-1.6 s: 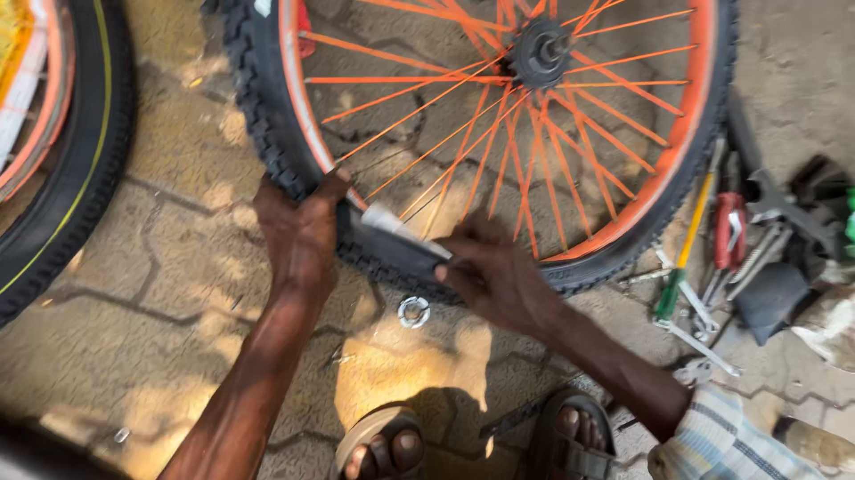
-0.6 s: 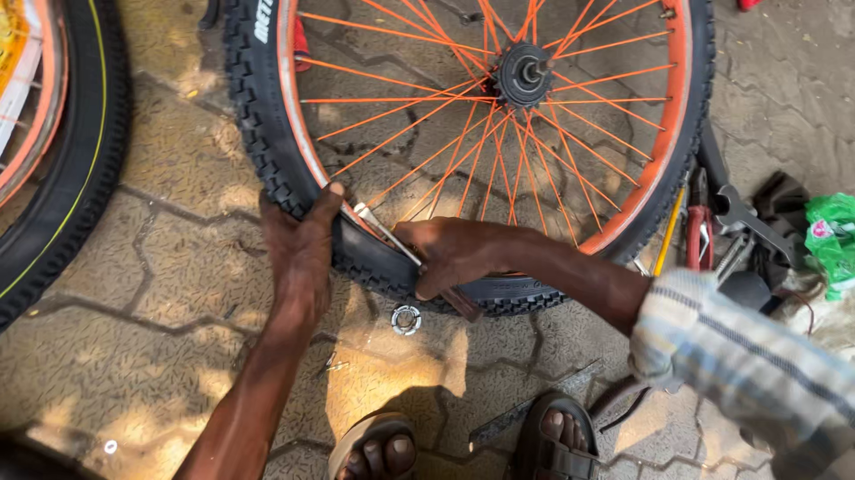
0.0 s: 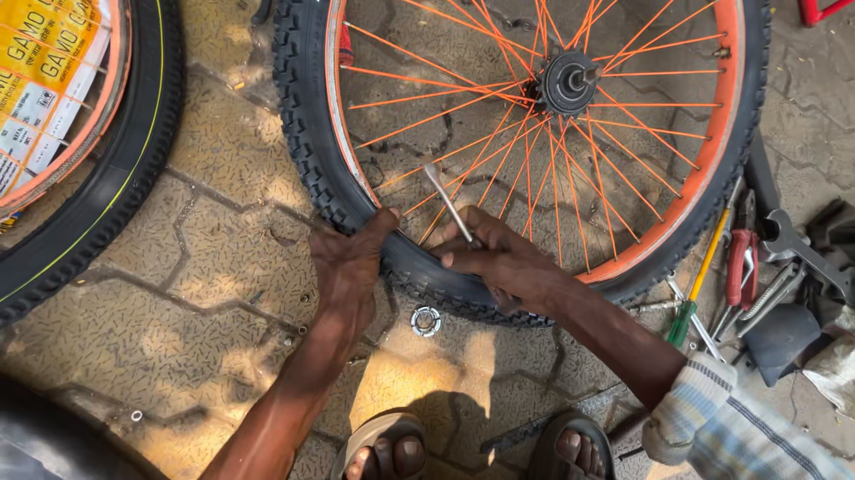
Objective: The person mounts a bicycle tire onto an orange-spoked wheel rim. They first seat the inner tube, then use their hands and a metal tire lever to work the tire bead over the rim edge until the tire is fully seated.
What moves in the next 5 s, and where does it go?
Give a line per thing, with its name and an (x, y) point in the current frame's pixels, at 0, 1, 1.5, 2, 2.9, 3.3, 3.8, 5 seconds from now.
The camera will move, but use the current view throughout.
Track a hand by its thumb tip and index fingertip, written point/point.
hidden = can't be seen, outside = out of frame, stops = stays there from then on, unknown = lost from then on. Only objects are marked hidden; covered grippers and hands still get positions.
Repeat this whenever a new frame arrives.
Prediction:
metal tire lever with brown handle: (465, 232) (462, 220) (445, 236) (437, 227) (476, 247) (469, 227) (409, 275) (381, 313)
left hand: (389, 213)/(377, 207) (374, 256)/(389, 244) (410, 253)/(393, 223) (392, 212)/(373, 201) (395, 210)/(374, 199) (397, 213)/(376, 200) (394, 221)/(382, 204) (340, 180)/(351, 186)
right hand: (439, 262)/(438, 238) (444, 254)/(445, 237) (433, 282)/(430, 248) (422, 264)/(423, 240) (489, 264)/(463, 242) (477, 240)/(457, 238) (384, 302)/(390, 277) (362, 341)/(361, 298)

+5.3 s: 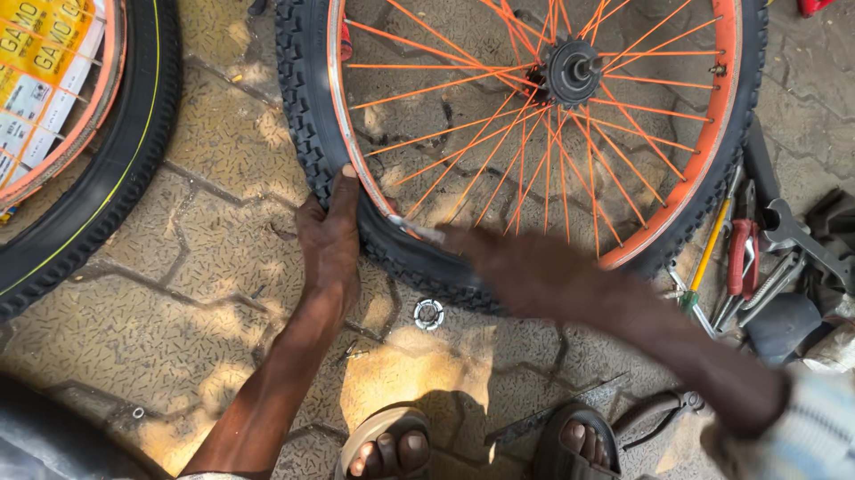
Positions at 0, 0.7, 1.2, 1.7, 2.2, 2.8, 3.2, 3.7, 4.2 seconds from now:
orange-spoked bicycle wheel with black knobby tire: (568, 73) (573, 73) (566, 71) (581, 69) (572, 67) (564, 63) stops
metal tire lever with brown handle: (444, 240) (465, 254) (453, 240) (456, 241) (469, 227) (488, 246) (489, 214) (419, 254) (496, 235)
left hand: (346, 170)/(359, 180) (380, 165)/(350, 150) (374, 162)/(347, 152) (381, 169)/(353, 171) (409, 210)/(390, 201) (408, 208)/(394, 204) (411, 211)/(399, 211) (415, 207)/(399, 203) (411, 201)/(398, 198)
right hand: (478, 269)/(446, 229) (460, 283)/(471, 257) (470, 282)/(479, 271) (464, 271)/(454, 248) (459, 251)/(454, 234) (507, 265)/(482, 241) (502, 219)/(487, 228) (440, 254)/(431, 246) (510, 248)/(478, 231)

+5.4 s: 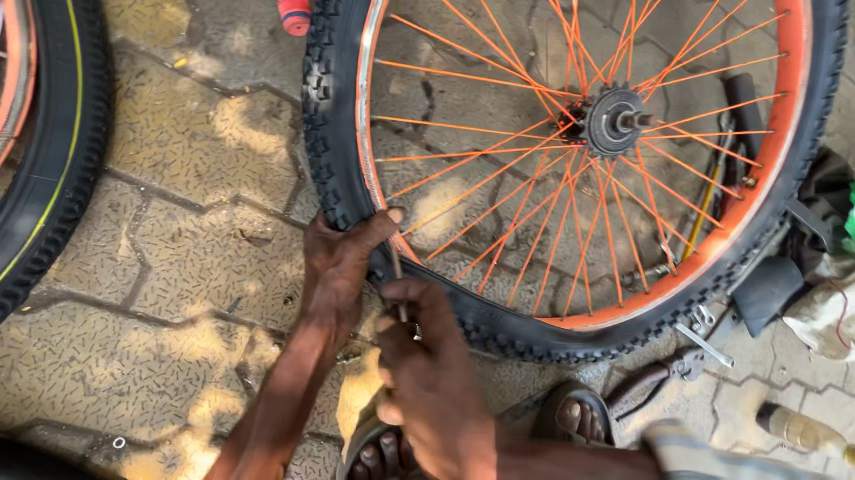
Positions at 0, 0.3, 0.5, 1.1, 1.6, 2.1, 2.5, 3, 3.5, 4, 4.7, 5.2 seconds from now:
orange-spoked bicycle wheel with black knobby tire: (608, 123) (616, 124) (623, 137) (631, 138) (620, 140) (620, 145) (611, 156) (625, 92) (616, 54) (592, 62) (604, 61) (600, 51)
metal tire lever with brown handle: (402, 304) (380, 307) (375, 311) (458, 302) (469, 310) (463, 305) (443, 296) (440, 264) (446, 258) (442, 262) (491, 249) (472, 266)
left hand: (397, 216)/(380, 198) (391, 211)/(382, 201) (340, 186)/(384, 195) (359, 193)/(374, 194) (390, 201)/(369, 180) (391, 195)/(356, 167) (394, 186)/(364, 171) (334, 114)/(310, 108) (340, 153)/(260, 128) (342, 168)/(289, 160) (394, 221)/(359, 198) (396, 215)/(368, 198)
right hand: (381, 327)/(384, 302) (356, 328)/(362, 309) (354, 330)/(358, 308) (458, 327)/(456, 280) (478, 325)/(483, 311) (470, 332)/(473, 331) (443, 342)/(450, 322) (423, 291)/(426, 258) (444, 296)/(449, 289) (449, 289)/(434, 256) (479, 235)/(468, 228) (477, 294)/(459, 251)

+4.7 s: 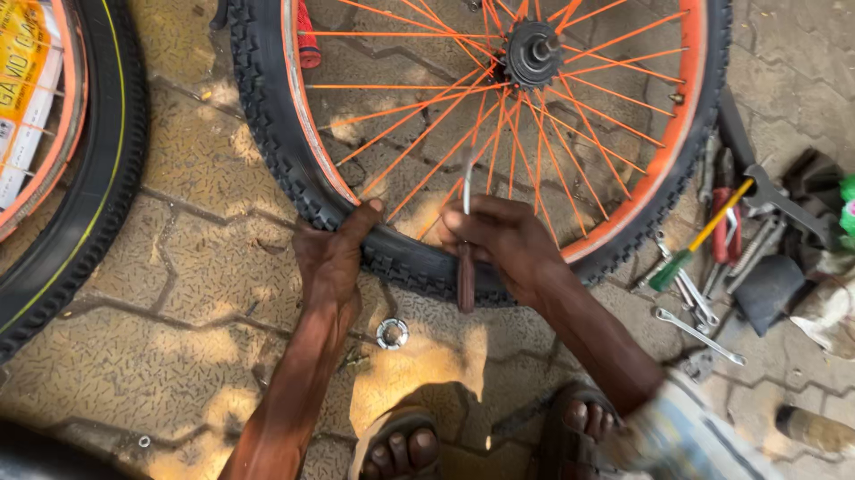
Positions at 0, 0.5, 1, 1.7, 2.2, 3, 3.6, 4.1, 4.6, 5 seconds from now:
orange-spoked bicycle wheel with black knobby tire: (529, 56) (528, 52) (524, 55) (521, 57) (515, 57) (513, 56) (509, 64) (507, 61) (511, 56) (517, 57)
metal tire lever with brown handle: (466, 227) (451, 242) (457, 219) (450, 191) (429, 197) (456, 211) (422, 210) (395, 288) (386, 293) (448, 195)
left hand: (378, 206)/(349, 193) (381, 203)/(357, 194) (383, 204)/(365, 194) (380, 201)/(361, 186) (379, 207)/(355, 194) (301, 118)/(286, 139) (302, 102)/(305, 147) (299, 103)/(305, 141) (320, 164)/(320, 162) (318, 163)/(315, 158)
right hand: (452, 213)/(445, 213) (456, 264)/(439, 233) (467, 239)/(434, 215) (457, 196)/(424, 208) (442, 207)/(414, 210) (470, 223)/(436, 213) (417, 230)/(415, 226) (371, 304)/(395, 277) (365, 303)/(383, 279) (472, 210)/(454, 195)

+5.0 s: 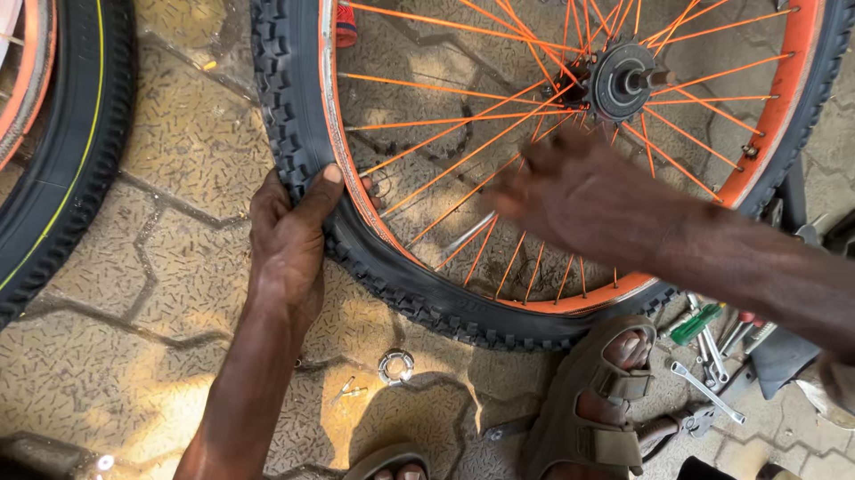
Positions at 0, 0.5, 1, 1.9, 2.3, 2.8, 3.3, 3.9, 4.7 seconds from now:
metal tire lever with brown handle: (484, 224) (477, 295) (463, 306) (470, 274) (445, 272) (469, 284) (550, 322) (512, 279) (481, 243)
left hand: (337, 170)/(331, 159) (369, 179)/(270, 152) (365, 186)/(302, 158) (376, 182)/(312, 146) (372, 185)/(306, 157) (407, 238)/(383, 222) (410, 246)/(388, 235) (415, 242)/(398, 233) (411, 237)/(401, 224)
right hand: (511, 249)/(490, 224) (474, 325)/(475, 295) (476, 319)/(469, 320) (467, 278)/(454, 277) (430, 294)/(431, 267) (441, 285)/(445, 264) (541, 288)/(500, 286) (523, 310)/(484, 267) (500, 255)/(460, 248)

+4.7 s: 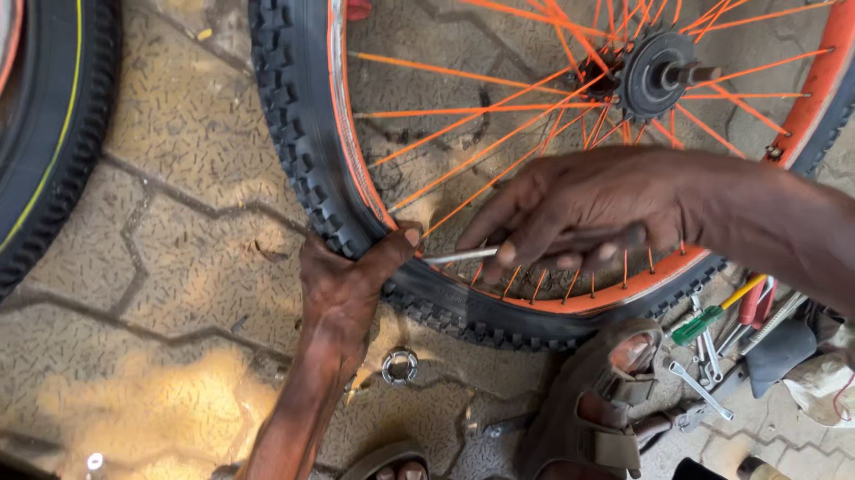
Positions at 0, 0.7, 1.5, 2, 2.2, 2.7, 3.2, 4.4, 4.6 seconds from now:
orange-spoked bicycle wheel with black knobby tire: (651, 75) (644, 86) (663, 99) (668, 89) (655, 91) (649, 80) (633, 99) (651, 104) (644, 107)
metal tire lever with brown handle: (492, 252) (435, 334) (404, 367) (419, 367) (490, 321) (563, 311) (597, 313) (526, 382) (550, 390)
left hand: (415, 244)/(404, 228) (405, 247)/(386, 231) (353, 228)/(359, 203) (358, 217)/(358, 206) (356, 221)/(355, 211) (348, 190)/(346, 176) (336, 111)/(310, 116) (333, 111)/(339, 133) (328, 104)/(327, 127)
right hand: (513, 268)/(468, 255) (419, 358)/(421, 309) (380, 391)/(393, 327) (398, 402)/(405, 343) (491, 342)/(451, 292) (566, 340)/(548, 307) (613, 327)/(566, 305) (518, 437)/(511, 402) (545, 436)/(532, 374)

